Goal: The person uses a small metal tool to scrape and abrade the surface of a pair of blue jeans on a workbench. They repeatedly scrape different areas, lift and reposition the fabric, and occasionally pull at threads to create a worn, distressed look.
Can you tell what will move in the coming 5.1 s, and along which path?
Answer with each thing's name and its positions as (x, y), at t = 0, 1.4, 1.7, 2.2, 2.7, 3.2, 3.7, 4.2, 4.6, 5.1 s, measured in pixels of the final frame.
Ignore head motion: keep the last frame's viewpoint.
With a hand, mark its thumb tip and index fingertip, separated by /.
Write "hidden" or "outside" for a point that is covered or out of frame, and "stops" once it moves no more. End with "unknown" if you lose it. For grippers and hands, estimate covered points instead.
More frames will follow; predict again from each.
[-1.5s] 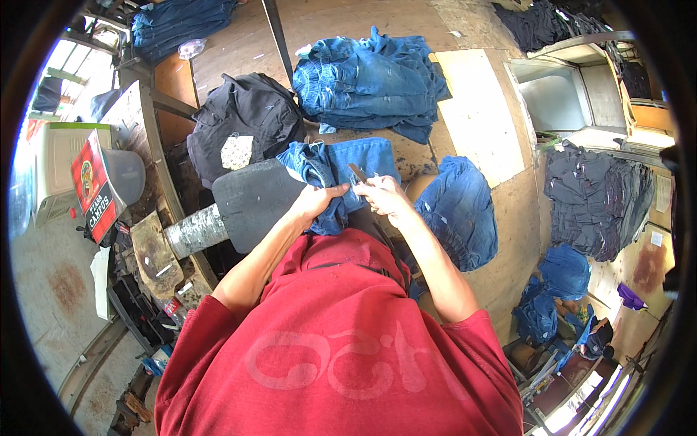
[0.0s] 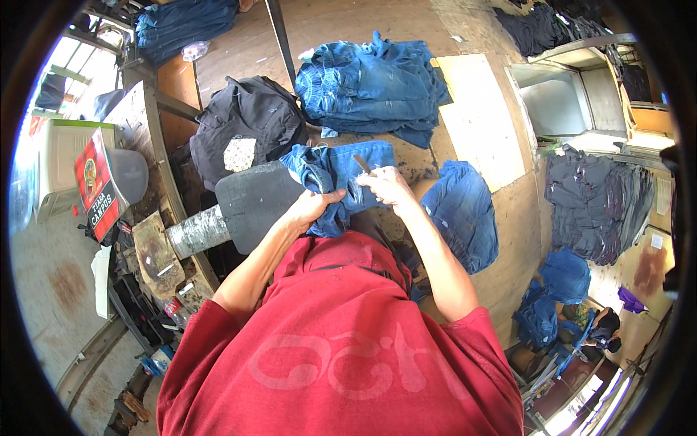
blue denim jeans: (339, 178) (342, 179) (340, 179) (339, 180) (339, 180) (338, 182) (319, 189) stops
flat metal scraping knife: (365, 167) hidden hidden hidden hidden hidden hidden (367, 147) (344, 170) (334, 206)
left hand: (343, 192)/(344, 186) (334, 210)/(341, 188) (334, 210)/(341, 189) (333, 207)/(340, 187) (329, 207)/(334, 187) (328, 209)/(330, 191) (272, 197)/(237, 168) (346, 185)/(337, 168) (334, 170)/(331, 169) (251, 159)/(255, 161)
right hand: (355, 181)/(361, 185) (372, 188)/(380, 187) (372, 181)/(373, 177) (372, 168)/(371, 161) (375, 174)/(369, 167) (370, 173)/(369, 172) (369, 174)/(370, 169) (371, 152)/(373, 159) (345, 171)/(339, 183) (342, 211)/(341, 222)

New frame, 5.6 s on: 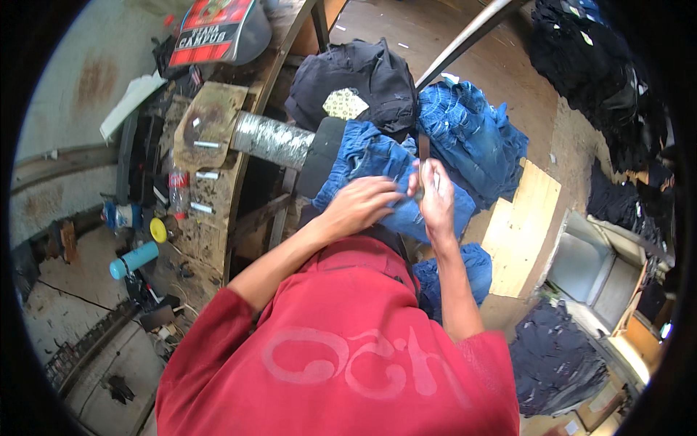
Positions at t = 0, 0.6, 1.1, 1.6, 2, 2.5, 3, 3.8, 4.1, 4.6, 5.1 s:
blue denim jeans: (390, 180) (389, 186) (392, 184) (383, 173) (383, 173) (383, 173) (386, 179) (451, 211) (456, 204) (419, 193) (384, 185)
flat metal scraping knife: (423, 156) (415, 180) (371, 176) (319, 147) (240, 105) (237, 127) stops
small white-wrapped blade: hidden hidden hidden hidden hidden (320, 166) (456, 227) (490, 272) (425, 235) (362, 221) hidden
left hand: (383, 206)/(389, 184) (375, 174)/(377, 163) (363, 168)/(362, 162) (253, 158)/(248, 162) (244, 199)/(238, 200) (301, 167)/(286, 147) (326, 191)/(310, 167) (443, 219)/(429, 216) (459, 182)/(464, 183) (359, 162)/(376, 167) (291, 175)/(293, 163)
right hand: (429, 164)/(414, 168) (415, 184)/(402, 185) (368, 185)/(373, 187) (322, 158)/(327, 157) (239, 127)/(244, 116) (297, 172)/(312, 174) (440, 204)/(442, 213) (489, 253)/(482, 260) (426, 235)/(444, 234) (363, 222)/(365, 218) (463, 222)/(454, 235)

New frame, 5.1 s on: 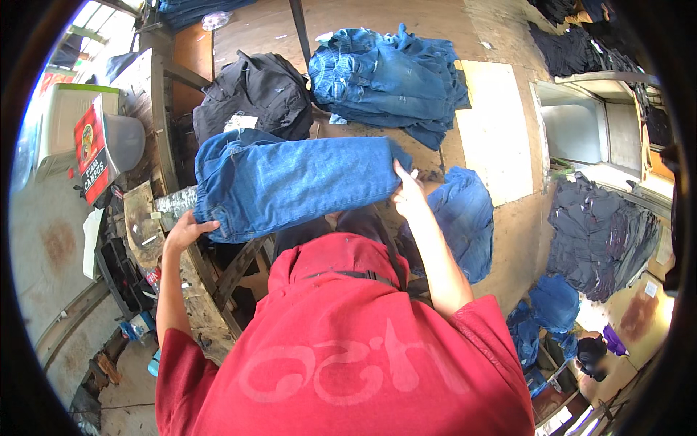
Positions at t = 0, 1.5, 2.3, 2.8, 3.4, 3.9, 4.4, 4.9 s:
blue denim jeans: (296, 180) (284, 175) (283, 173) (284, 174) (284, 175) (284, 174) (281, 174) (289, 184)
small white-wrapped blade: hidden (266, 189) (268, 180) (274, 201) (272, 196) (275, 200) (285, 224) (313, 185)
left hand: (217, 224)/(217, 211) (262, 171)/(260, 161) (263, 166)/(262, 160) (264, 165)/(262, 160) (265, 164)/(261, 160) (265, 162)/(259, 159) (240, 235)/(240, 221) (312, 166)/(309, 146)
right hand: (402, 162)/(402, 179) (271, 198)/(267, 188) (270, 191)/(268, 183) (274, 207)/(273, 196) (273, 202)/(272, 192) (276, 209)/(274, 199) (286, 229)/(284, 222) (316, 195)/(315, 184)

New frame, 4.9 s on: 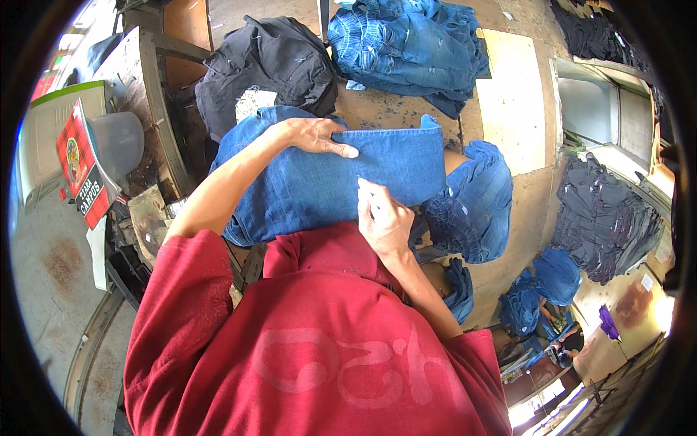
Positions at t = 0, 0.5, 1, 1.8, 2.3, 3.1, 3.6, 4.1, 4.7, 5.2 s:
small white-wrapped blade: (362, 184) (348, 148) (356, 161) (353, 145) (361, 168) (341, 172) (343, 172) (344, 175) (381, 179) (391, 156)
left hand: (355, 159)/(344, 129) (355, 129)/(335, 121) (357, 129)/(337, 123) (356, 127)/(338, 123) (357, 128)/(340, 123) (359, 129)/(341, 120) (359, 129)/(341, 121) (360, 129)/(341, 120) (346, 120)/(342, 106) (337, 192)/(350, 171)
right hand: (364, 194)/(364, 183) (350, 162)/(349, 151) (357, 176)/(357, 164) (355, 162)/(354, 151) (361, 178)/(360, 173) (346, 182)/(342, 175) (347, 184)/(344, 177) (347, 188)/(345, 178) (381, 189)/(384, 176) (390, 159)/(396, 158)

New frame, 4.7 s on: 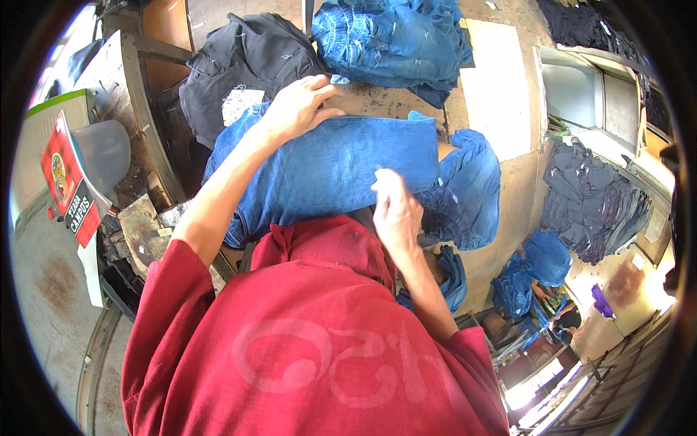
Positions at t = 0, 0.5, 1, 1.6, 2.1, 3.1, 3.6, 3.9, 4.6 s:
blue denim jeans: (320, 166) (318, 171) (310, 168) (308, 177) (312, 176) (316, 178) (312, 181) stops
flat metal scraping knife: (168, 231) (168, 231) (168, 231) (170, 216) (272, 197) (333, 202) (315, 213) (323, 213) (327, 215)
small white-wrapped blade: (378, 174) (385, 151) (388, 161) hidden hidden hidden hidden hidden hidden
left hand: (339, 116)/(334, 103) (333, 190)/(345, 168) (250, 205)/(230, 205) (293, 221)/(292, 199) (286, 209)/(291, 198) (297, 219)/(296, 203) (292, 226)/(293, 209) (292, 227)/(293, 209) (285, 221)/(286, 209)
right hand: (378, 184)/(381, 171) (384, 153)/(390, 152) (373, 154)/(366, 132) (175, 222)/(174, 210) (275, 218)/(281, 211) (323, 204)/(339, 215) (303, 221)/(312, 220) (302, 217)/(307, 215) (306, 216)/(306, 216)

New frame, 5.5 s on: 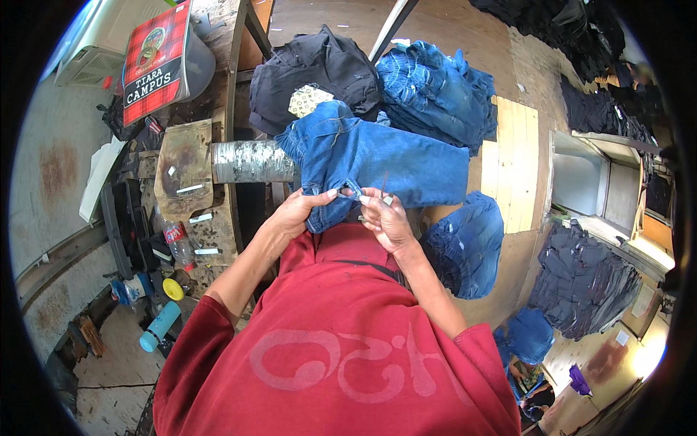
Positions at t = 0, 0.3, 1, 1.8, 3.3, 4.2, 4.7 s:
blue denim jeans: (369, 161) (369, 159) (367, 161) (367, 163) (371, 170) (391, 163) (397, 162)
flat metal scraping knife: (383, 193) (374, 193) (369, 195) (398, 196) hidden (439, 154) (442, 178)
left hand: (336, 192)/(341, 188) (347, 189)/(346, 181) (352, 190)/(351, 185) (337, 212)/(340, 186) (313, 198)/(320, 175) (377, 165)/(367, 159) (392, 170)/(389, 174)
right hand: (360, 197)/(358, 197) (358, 196)/(362, 208) (357, 198)/(362, 209) (381, 196)/(391, 205) (403, 152)/(411, 162) (445, 155)/(433, 162) (430, 173)/(426, 182)

